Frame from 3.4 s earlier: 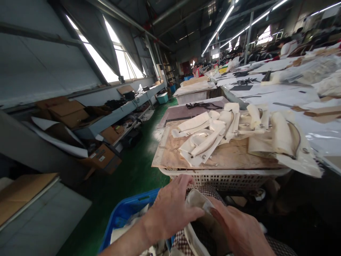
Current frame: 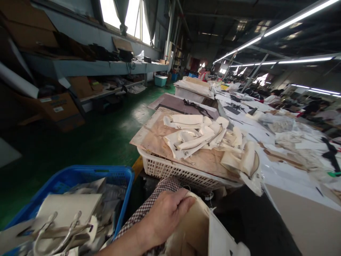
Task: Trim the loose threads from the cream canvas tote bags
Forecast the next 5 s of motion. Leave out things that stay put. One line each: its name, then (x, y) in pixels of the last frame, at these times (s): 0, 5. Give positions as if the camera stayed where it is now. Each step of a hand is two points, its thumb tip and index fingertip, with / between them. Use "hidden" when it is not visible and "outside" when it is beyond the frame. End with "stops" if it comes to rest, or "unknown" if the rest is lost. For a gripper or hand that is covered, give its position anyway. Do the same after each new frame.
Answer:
cream canvas tote bag: (202, 231) (183, 210)
cream zipper panel: (197, 141) (175, 207)

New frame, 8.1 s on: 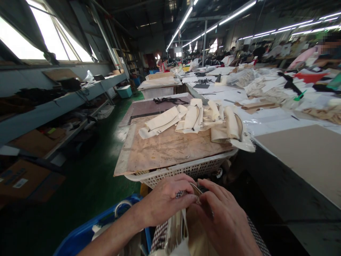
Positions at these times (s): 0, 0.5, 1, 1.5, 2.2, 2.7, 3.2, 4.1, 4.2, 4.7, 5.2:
cream canvas tote bag: (188, 230) (189, 227) (191, 223) (191, 225) (198, 223) (198, 219) (199, 218) (207, 220) (208, 220) (204, 218) (202, 216)
cream zipper panel: (176, 238) (180, 235) (178, 232) (177, 233) (182, 231) (182, 227) (182, 225) (190, 227) (190, 227) (189, 225) (187, 223)
left hand: (196, 198)/(196, 205) (193, 197)/(195, 203) (188, 197)/(193, 194) (191, 197)/(198, 195) (193, 192)/(193, 197) (194, 189)/(194, 195) (193, 188)/(194, 195) (198, 189)/(199, 197) (199, 190)/(200, 198) (199, 191)/(200, 197) (199, 190)/(199, 187)
right hand: (198, 201)/(199, 207) (200, 201)/(200, 203) (207, 199)/(201, 200) (205, 205)/(202, 205) (209, 204)/(209, 209) (208, 198)/(209, 207) (208, 198)/(209, 206) (213, 199)/(211, 198) (212, 198)/(209, 195) (208, 194)/(206, 200) (206, 195)/(204, 198)

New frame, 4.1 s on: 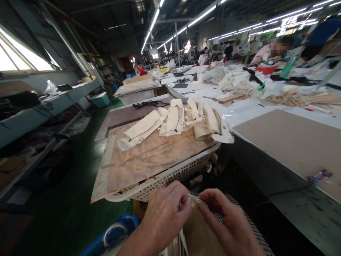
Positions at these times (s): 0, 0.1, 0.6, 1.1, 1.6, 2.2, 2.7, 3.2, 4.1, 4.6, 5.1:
left hand: (184, 199)/(186, 207) (185, 199)/(187, 208) (185, 200)/(186, 208) (185, 199)/(184, 196) (183, 199)/(188, 202) (183, 200)/(187, 204) (180, 202)/(185, 208) (179, 204)/(185, 210) (188, 206)/(189, 213) (189, 203)/(190, 211) (192, 200)/(194, 210)
right hand: (199, 206)/(198, 204) (199, 205)/(197, 202) (194, 201)/(194, 208) (193, 203)/(192, 206) (195, 211)/(192, 203) (201, 206)/(192, 207) (202, 205)/(198, 214) (202, 202)/(199, 215) (201, 202)/(199, 215) (202, 202)/(194, 208) (201, 203)/(191, 203)

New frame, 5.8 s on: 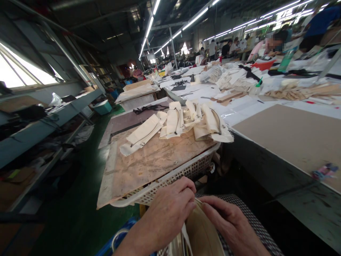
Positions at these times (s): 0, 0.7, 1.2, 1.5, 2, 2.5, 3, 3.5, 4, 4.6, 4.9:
cream canvas tote bag: (197, 232) (196, 232) (196, 233) outside outside outside outside outside outside outside outside
cream zipper panel: (180, 244) (178, 244) outside outside outside outside outside outside outside outside outside
left hand: (194, 200)/(196, 208) (192, 201)/(188, 201) (199, 237)/(181, 186) outside/(183, 207) outside/(175, 247) outside/(176, 252) outside outside outside/(163, 255) outside/(166, 254) outside/(169, 245)
right hand: (200, 205)/(191, 203) (202, 208)/(191, 209) (188, 206)/(187, 208) (188, 209)/(186, 213) (191, 217)/(186, 213) (188, 219)/(184, 216) (196, 228)/(185, 215) (193, 219)/(187, 209) (184, 215)/(178, 211) (181, 219)/(175, 219) (182, 220)/(176, 219)

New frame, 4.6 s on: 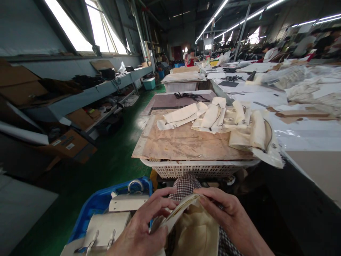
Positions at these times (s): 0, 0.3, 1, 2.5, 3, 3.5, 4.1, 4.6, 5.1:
cream canvas tote bag: (192, 228) (190, 234) (194, 234) (184, 240) (188, 242) outside (197, 247) (201, 249) (202, 240)
cream zipper panel: (160, 231) (158, 255) (163, 255) (158, 246) (169, 229) outside outside outside (201, 252)
left hand: (171, 226)/(180, 213) (180, 223)/(183, 210) (186, 210)/(188, 218) (186, 202)/(174, 208) (164, 237)/outside (177, 235)/(170, 220) (180, 209)/(191, 204) (197, 210)/(199, 210) (198, 202)/(201, 206)
right hand: (201, 199)/(193, 196) (200, 201)/(193, 196) (203, 202)/(194, 197) (199, 203)/(190, 198) (197, 200)/(188, 197) (165, 223)/(161, 227) unknown

